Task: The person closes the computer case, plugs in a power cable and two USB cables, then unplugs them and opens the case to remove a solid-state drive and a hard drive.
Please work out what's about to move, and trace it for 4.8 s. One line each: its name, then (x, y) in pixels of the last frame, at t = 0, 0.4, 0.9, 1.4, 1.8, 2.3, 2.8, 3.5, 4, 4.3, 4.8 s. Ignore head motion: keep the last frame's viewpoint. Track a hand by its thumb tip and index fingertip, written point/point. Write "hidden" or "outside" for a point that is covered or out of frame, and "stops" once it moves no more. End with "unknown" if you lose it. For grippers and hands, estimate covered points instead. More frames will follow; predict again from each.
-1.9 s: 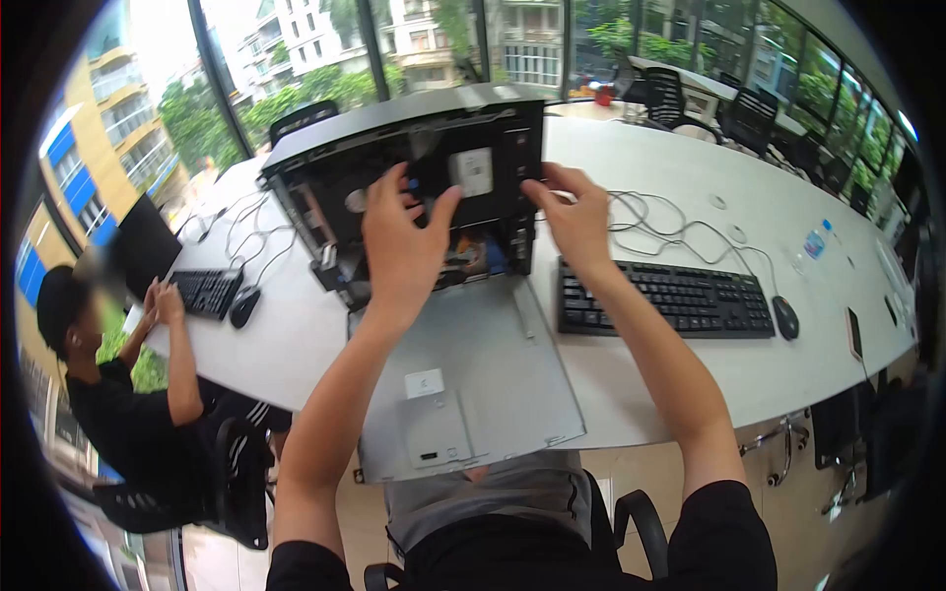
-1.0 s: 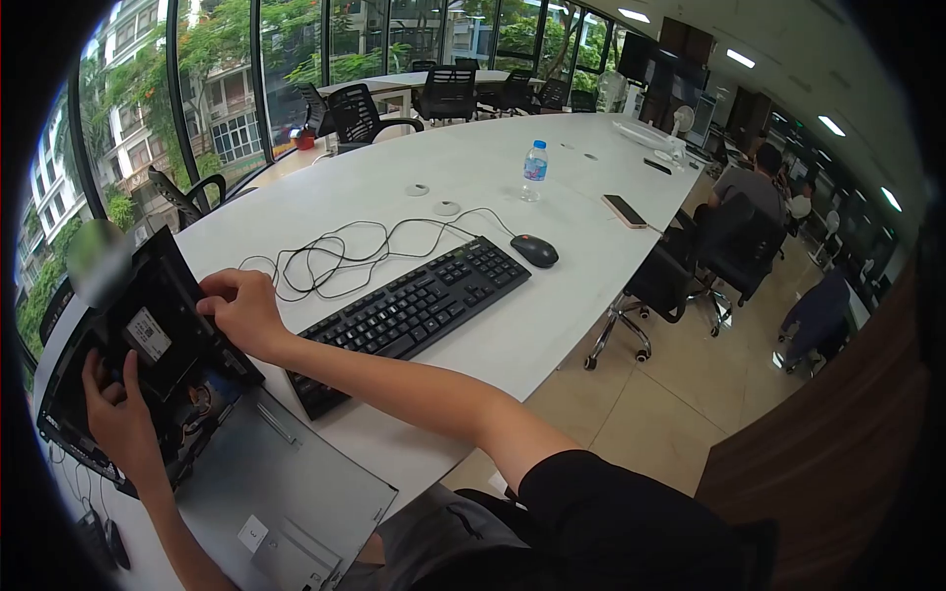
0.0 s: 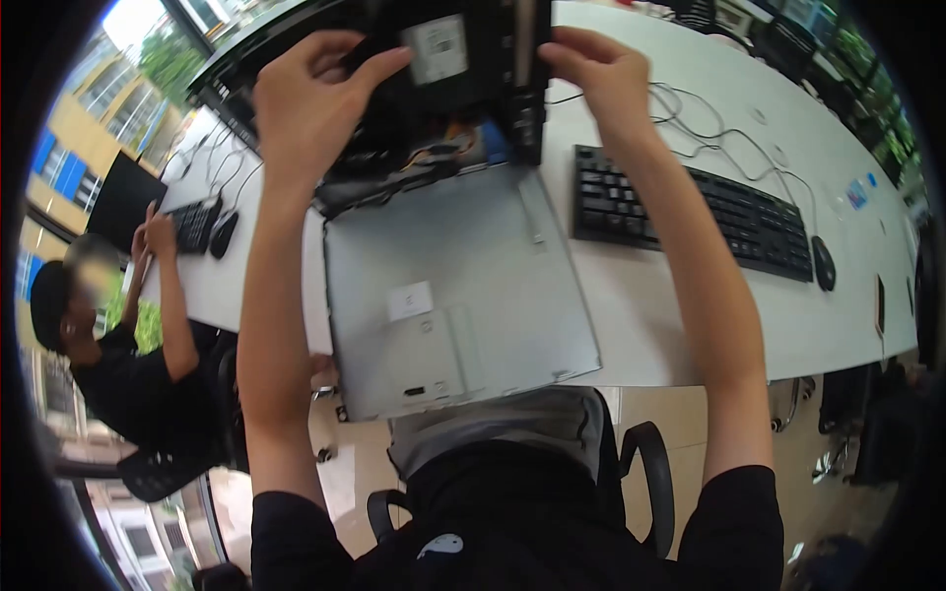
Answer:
slim black drive with white label: (440, 53) (415, 124) (484, 235) (478, 236) (459, 247) stops
black Lexar solid-state drive: hidden hidden (359, 161) (359, 161) (367, 161) (367, 215) (373, 226) (336, 277) (368, 267) stops
black SATA data cable: hidden hidden (333, 195) (333, 195) hidden hidden hidden (379, 211) stops
multicolored SATA power cable: (440, 151) (440, 151) (440, 151) (440, 151) (440, 151) (444, 142) (440, 142) (416, 170) stops
left hand: (397, 57)/(348, 38) (375, 107)/(344, 95) (446, 212)/(427, 218) (441, 220)/(415, 210) (365, 188)/(362, 164) (368, 234)/(375, 206) (345, 258)/(357, 231) (325, 292)/(337, 274) (363, 292)/(373, 268) (359, 294)/(354, 256) (352, 292)/(335, 243)
right hand: (542, 49)/(545, 35) (562, 41)/(554, 31) (554, 36)/(549, 33) (559, 25)/(561, 26) (416, 147)/(417, 129) (431, 197)/(407, 182) (424, 212)/(396, 202) (417, 203)/(399, 185) (439, 157)/(435, 146) (453, 152)/(458, 139) (455, 163)/(462, 150)

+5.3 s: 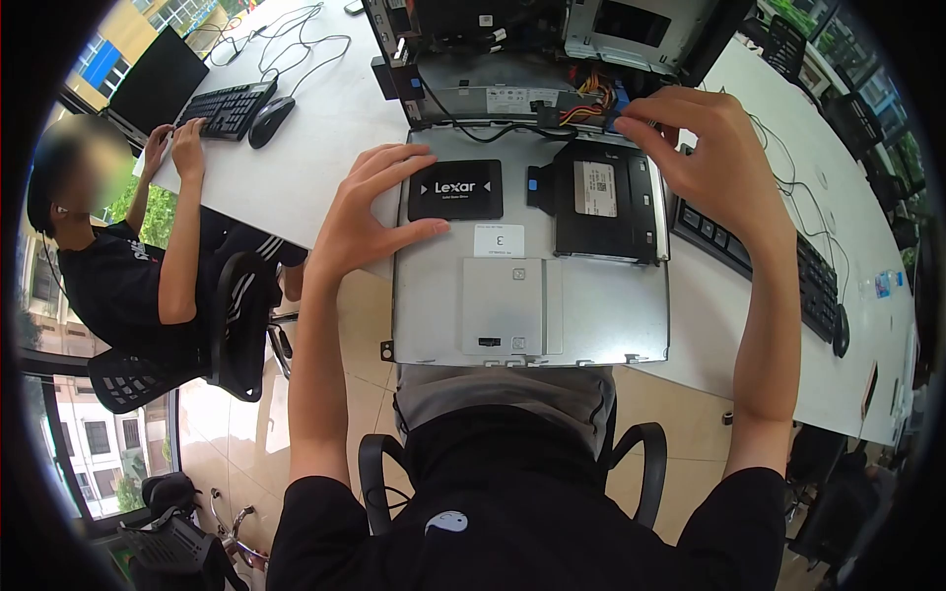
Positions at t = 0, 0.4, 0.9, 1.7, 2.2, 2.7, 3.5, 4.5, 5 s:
black Lexar solid-state drive: (455, 189) (455, 189) (455, 189) (455, 189) (457, 193) (465, 177) (449, 168) (438, 170) (451, 190)
black SATA data cable: (488, 136) (488, 136) (488, 136) (488, 136) (489, 135) (487, 137) (514, 137) (502, 146) (485, 148)
left hand: (439, 227)/(434, 159) (435, 225)/(431, 157) (429, 225)/(425, 154) (444, 230)/(439, 162) (465, 222)/(461, 159) (465, 211)/(460, 140) (451, 207)/(432, 128) (440, 196)/(432, 123) (435, 186)/(440, 137)
right hand: (626, 128)/(633, 119) (620, 132)/(626, 124) (612, 126)/(616, 110) (533, 143)/(547, 98) (556, 163)/(561, 143) (552, 137)/(548, 122) (536, 115)/(524, 90) (527, 145)/(521, 125) (530, 143)/(526, 127)

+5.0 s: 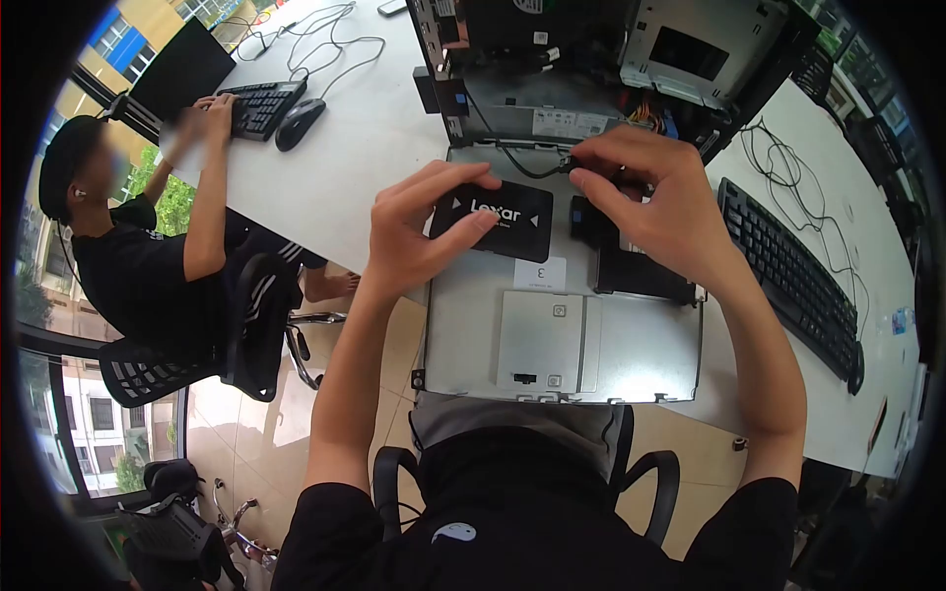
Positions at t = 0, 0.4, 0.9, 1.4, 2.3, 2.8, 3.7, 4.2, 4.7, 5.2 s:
black Lexar solid-state drive: (494, 217) (464, 193) (466, 198) (465, 199) (468, 200) (477, 204) (479, 205) (496, 206) (479, 183) (480, 184)
black SATA data cable: (531, 173) (535, 178) (532, 193) (532, 190) (535, 193) (544, 191) (544, 190) (555, 179) (593, 137) (593, 137)
multicolored SATA power cable: (641, 115) (641, 115) (641, 115) (641, 115) (641, 115) (641, 115) (641, 115) (641, 115) (634, 149) (646, 164)
left hand: (480, 215)/(488, 162) (409, 173)/(427, 139) (411, 177)/(428, 138) (409, 176)/(427, 138) (430, 184)/(437, 139) (469, 231)/(466, 153) (482, 236)/(481, 167) (501, 250)/(503, 173) (492, 225)/(477, 143) (499, 222)/(479, 134)
right hand: (586, 179)/(581, 160) (573, 188)/(571, 167) (553, 214)/(549, 188) (549, 212)/(549, 190) (550, 218)/(542, 190) (559, 208)/(553, 186) (555, 209)/(542, 192) (573, 191)/(563, 171) (638, 196)/(630, 137) (642, 185)/(637, 152)

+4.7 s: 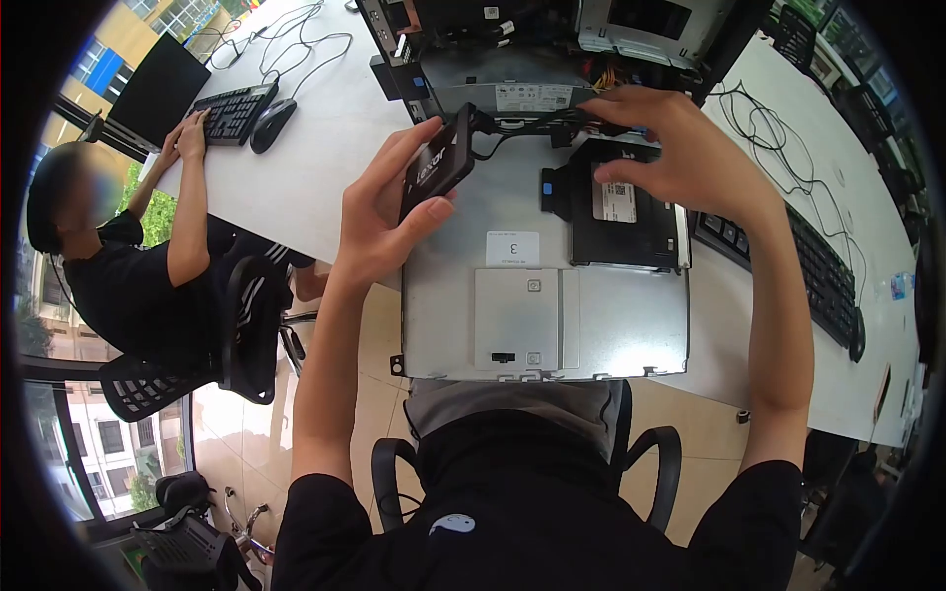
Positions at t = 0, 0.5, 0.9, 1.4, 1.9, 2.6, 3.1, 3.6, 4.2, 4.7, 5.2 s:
black Lexar solid-state drive: (438, 163) (439, 163) (489, 131) (496, 136) (495, 138) (493, 141) (497, 144) (492, 139) (490, 68) (490, 63) (496, 68)
multicolored SATA power cable: (594, 112) (609, 127) (602, 120) (584, 121) (576, 119) (576, 127) (573, 134) (577, 119) (579, 70) (575, 74) (571, 90)
left hand: (451, 202)/(435, 123) (461, 200)/(435, 114) (510, 174)/(491, 87) (509, 178)/(499, 96) unknown
right hand: (606, 162)/(593, 103) (608, 150)/(601, 118) (605, 148)/(597, 117) (585, 147)/(578, 116) (583, 143)/(576, 113) (583, 152)/(573, 121) (577, 158)/(569, 129) (581, 143)/(576, 114) (589, 99)/(592, 66) (606, 97)/(596, 69) (598, 110)/(594, 71)

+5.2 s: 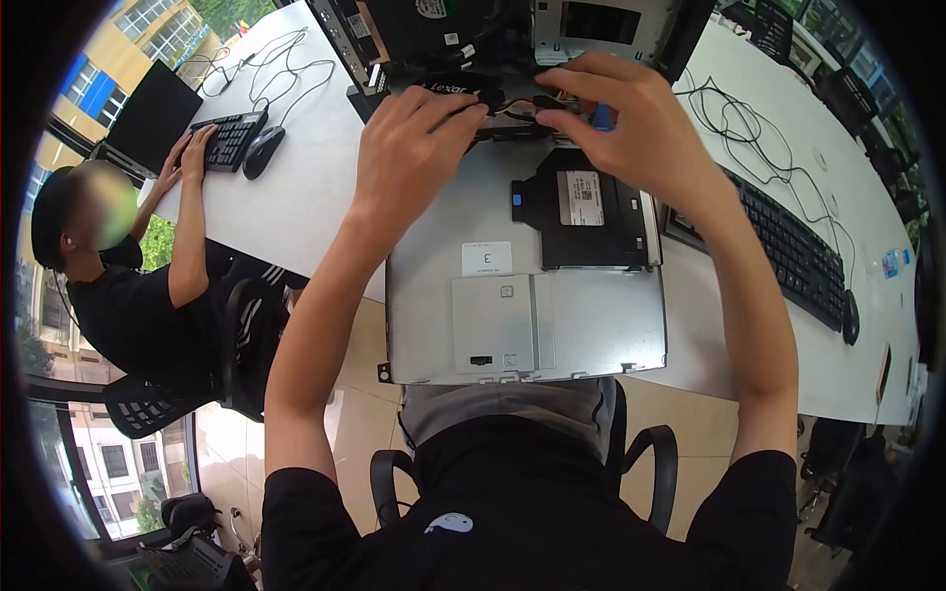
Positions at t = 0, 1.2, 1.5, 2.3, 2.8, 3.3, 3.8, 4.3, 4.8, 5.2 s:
slim black drive with white label: (587, 207) (665, 106) (620, 13) (586, 2) outside (610, 5) stops
left hand: (467, 125)/(477, 108) outside outside (513, 25)/outside (519, 18)/outside (535, 15)/outside (536, 2)/outside (530, 10)/outside (482, 388)/(504, 320) (420, 381)/(434, 351)
right hand: (553, 121)/(546, 84) (694, 202)/(674, 25) (640, 97)/outside (611, 73)/outside (610, 70)/outside (653, 26)/outside outside outside outside (614, 362)/(633, 307)

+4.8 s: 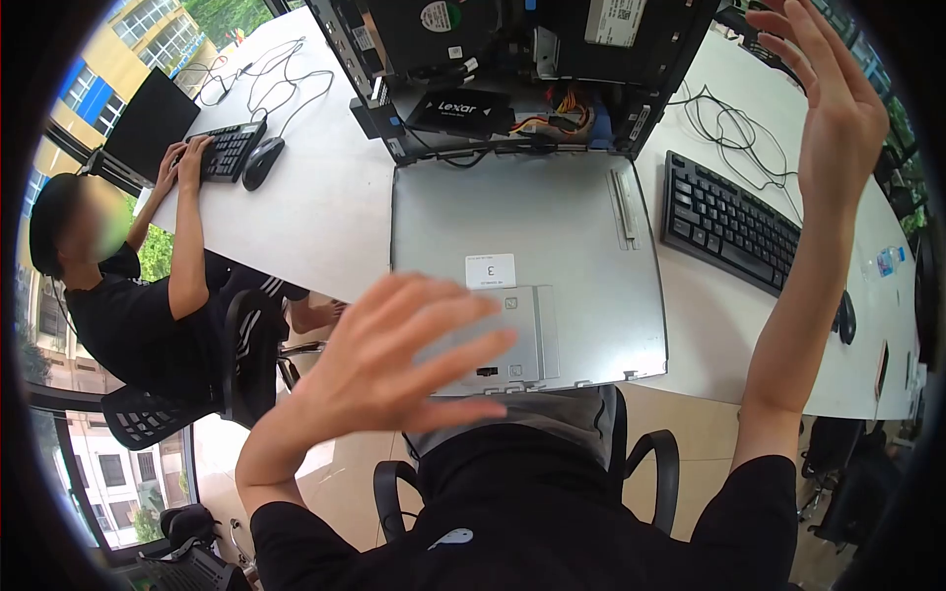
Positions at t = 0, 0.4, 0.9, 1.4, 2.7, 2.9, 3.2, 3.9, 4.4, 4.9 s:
black desktop computer case: (514, 66) (514, 66) (514, 66) (514, 66) (514, 66) (514, 66) (514, 66) (510, 25) (512, 33) (509, 66)
metal case side panel: (529, 269) (529, 269) (521, 267) (528, 203) (516, 61) (513, 57) (518, 55) (512, 53) (511, 55) (496, 84)
left hand: (491, 398)/(513, 333) (426, 393)/(440, 363) (393, 372)/(400, 358) (320, 326)/(319, 221) outside outside outside outside outside (332, 24)/(305, 29)
right hand: (793, 3)/outside (619, 370)/(637, 317) (650, 383)/(670, 347) (764, 221)/(772, 190) outside outside outside outside outside (659, 77)/(709, 23)

